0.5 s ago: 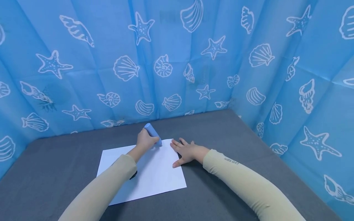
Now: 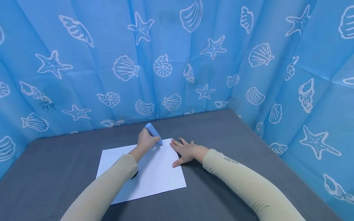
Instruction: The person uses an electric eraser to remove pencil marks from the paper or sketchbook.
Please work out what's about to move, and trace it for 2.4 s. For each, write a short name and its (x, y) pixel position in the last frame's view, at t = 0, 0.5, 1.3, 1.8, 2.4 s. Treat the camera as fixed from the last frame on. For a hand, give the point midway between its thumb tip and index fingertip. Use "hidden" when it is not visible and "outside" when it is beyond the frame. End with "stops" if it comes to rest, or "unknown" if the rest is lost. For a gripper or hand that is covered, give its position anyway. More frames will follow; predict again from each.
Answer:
blue electric eraser: (153, 133) (151, 134) (148, 140) (124, 148) hidden
left hand: (159, 135) (156, 135) (151, 140) (121, 146) unknown

